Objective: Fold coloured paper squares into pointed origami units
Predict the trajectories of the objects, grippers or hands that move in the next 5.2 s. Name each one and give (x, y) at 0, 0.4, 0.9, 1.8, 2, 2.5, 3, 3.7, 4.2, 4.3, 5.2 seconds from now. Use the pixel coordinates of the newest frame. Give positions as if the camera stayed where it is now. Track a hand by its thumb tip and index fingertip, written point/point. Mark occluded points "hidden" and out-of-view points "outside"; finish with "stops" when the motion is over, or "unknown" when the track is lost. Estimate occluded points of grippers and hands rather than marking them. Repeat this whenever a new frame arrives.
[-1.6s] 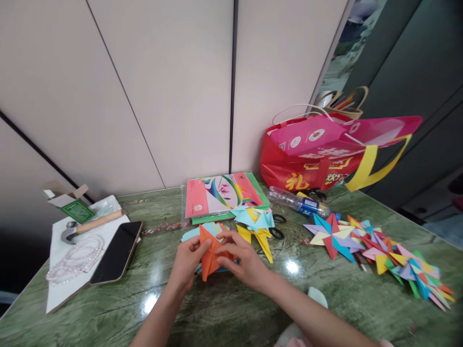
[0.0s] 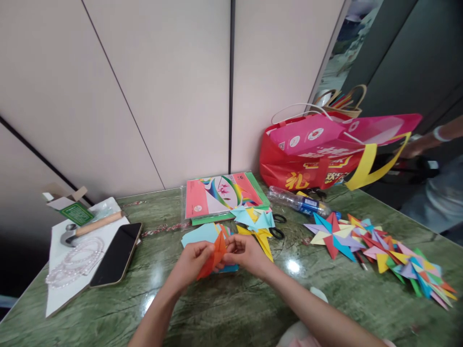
orange folded origami unit: (216, 253) (219, 247) (222, 247) (225, 241) (223, 246) (225, 246) (221, 246) (219, 247) (218, 250) (218, 256) (216, 259)
left hand: (218, 246)/(225, 255) (229, 261)/(227, 253) (231, 263)/(228, 255) (228, 256)/(230, 255) (231, 260)/(230, 257) (230, 268)/(237, 256) (227, 256)/(232, 252) (227, 255)/(227, 245) (229, 258)/(224, 247) (224, 247)/(223, 248) (219, 248)/(214, 243)
right hand: (221, 260)/(224, 249) (222, 259)/(226, 251) (223, 251)/(224, 249) (227, 243)/(225, 242) (224, 248)/(224, 246) (226, 246)/(226, 241) (226, 248)/(226, 238) (227, 241)/(223, 239) (224, 258)/(220, 242) (225, 259)/(218, 243) (225, 244)/(222, 243)

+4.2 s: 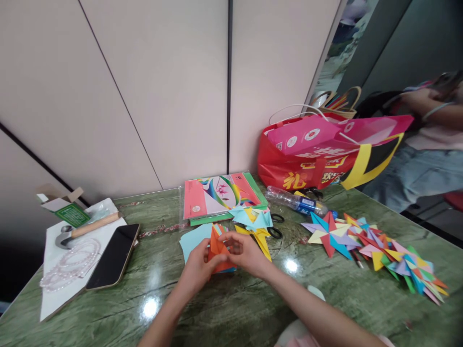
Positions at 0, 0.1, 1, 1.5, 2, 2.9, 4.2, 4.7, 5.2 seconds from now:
orange folded origami unit: (216, 250) (216, 256) (215, 260) (213, 260) (212, 260) (206, 254) (215, 260) (216, 262) (219, 264)
left hand: (227, 258)/(222, 247) (223, 247)/(222, 248) (217, 248)/(213, 243) (217, 246)/(213, 242) (223, 248)/(222, 247) (216, 242)/(218, 247) (215, 246)/(216, 241) stops
right hand: (223, 258)/(218, 242) (223, 259)/(217, 244) (223, 244)/(220, 243) (221, 256)/(216, 242) (222, 254)/(218, 243) (224, 249)/(217, 237) (221, 255)/(217, 235) (221, 256)/(215, 239) (221, 252)/(215, 243)

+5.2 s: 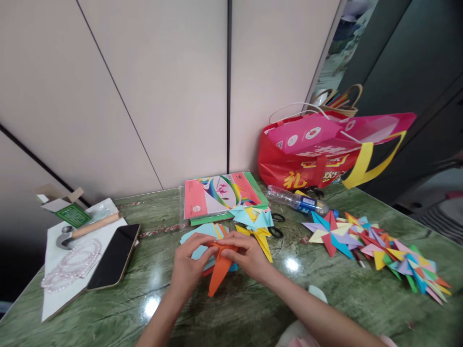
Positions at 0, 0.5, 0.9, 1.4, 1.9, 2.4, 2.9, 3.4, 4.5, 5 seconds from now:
orange folded origami unit: (220, 265) (220, 267) (222, 269) (223, 271) (217, 267) (218, 241) (214, 236) (213, 243) (211, 249) (212, 244)
left hand: (217, 248)/(217, 243) (219, 250)/(221, 247) (220, 250)/(220, 255) (222, 253)/(221, 261) (219, 252)/(222, 258) (214, 256)/(222, 252) (211, 242)/(205, 229) (218, 248)/(216, 251) (213, 246)/(211, 251) (220, 254)/(216, 255)
right hand: (222, 252)/(215, 243) (222, 249)/(223, 251) (223, 247)/(222, 250) (224, 248)/(224, 255) (222, 250)/(221, 250) (222, 244)/(224, 243) (216, 237)/(217, 235) (216, 249)/(220, 248) (216, 250)/(220, 244) (217, 248)/(215, 246)

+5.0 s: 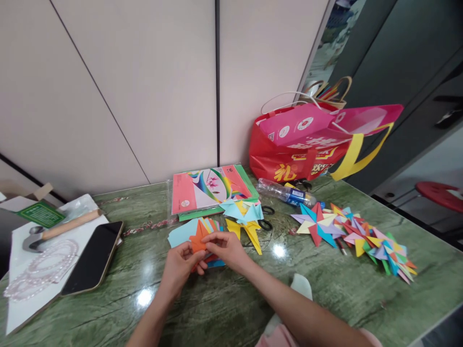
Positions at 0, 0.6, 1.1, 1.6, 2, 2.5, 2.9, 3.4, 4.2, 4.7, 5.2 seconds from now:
orange folded origami unit: (200, 240) (208, 233) (246, 206) (254, 210) (258, 215) stops
orange paper square: hidden hidden hidden hidden hidden (210, 257) (210, 257) (210, 257) (207, 247) stops
stack of coloured paper squares with light blue top: (186, 233) (186, 233) (186, 233) (194, 240) (195, 240) (195, 240) (195, 240) (195, 239) (188, 238) stops
left hand: (208, 251)/(204, 252) (213, 253)/(208, 253) (198, 254)/(193, 232) (198, 254)/(197, 241) (200, 252)/(200, 238) (197, 246)/(200, 238) (204, 254)/(203, 236) (194, 247)/(208, 232) (191, 246)/(201, 221) (195, 243)/(201, 221) (202, 247)/(203, 223)
right hand: (205, 245)/(203, 242) (213, 239)/(209, 237) (255, 211)/(247, 205) (263, 210)/(257, 200) (232, 231)/(224, 228) (222, 247)/(213, 234) (221, 251)/(213, 234) (219, 245)/(214, 227) (218, 247)/(211, 244) (219, 247)/(209, 246) (224, 237)/(211, 234)

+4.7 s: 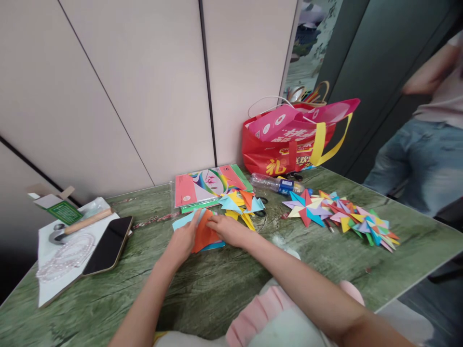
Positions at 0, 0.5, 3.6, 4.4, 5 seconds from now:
orange paper square: (206, 231) (209, 232) (197, 191) (203, 198) (207, 199)
left hand: (196, 227)/(200, 210) (201, 231)/(202, 211) (206, 233)/(212, 220) stops
right hand: (217, 231)/(208, 230) (220, 222)/(209, 220) (229, 207)/(214, 198) (225, 233)/(213, 203) (217, 226)/(214, 208)

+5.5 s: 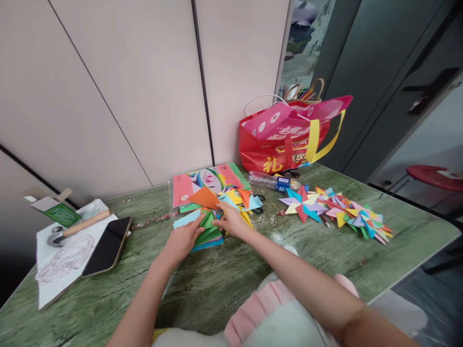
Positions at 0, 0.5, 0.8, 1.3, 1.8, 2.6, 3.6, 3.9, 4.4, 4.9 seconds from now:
orange paper square: (204, 198) (204, 198) (205, 198) (236, 157) (203, 194) stops
green paper square: (208, 227) (207, 227) (207, 225) (219, 193) (198, 221) (200, 216) (201, 211) stops
stack of coloured paper squares with light blue top: (188, 221) (187, 221) (187, 221) (191, 221) (180, 229) (182, 227) stops
left hand: (203, 229)/(206, 215) (197, 228)/(203, 213) (193, 231)/(207, 214) (197, 236)/(210, 223) (210, 245)/(211, 229) (198, 237)/(216, 220) (202, 237)/(209, 225) (197, 235)/(211, 221) (202, 237)/(208, 229) (201, 238)/(208, 229)
right hand: (213, 223)/(212, 206) (213, 222)/(212, 207) (214, 224)/(212, 206) (230, 190)/(236, 173) (209, 221)/(207, 204) (225, 225)/(210, 204) (223, 222)/(211, 203) (224, 218)/(211, 203) (224, 222)/(211, 205) (223, 222)/(212, 206)

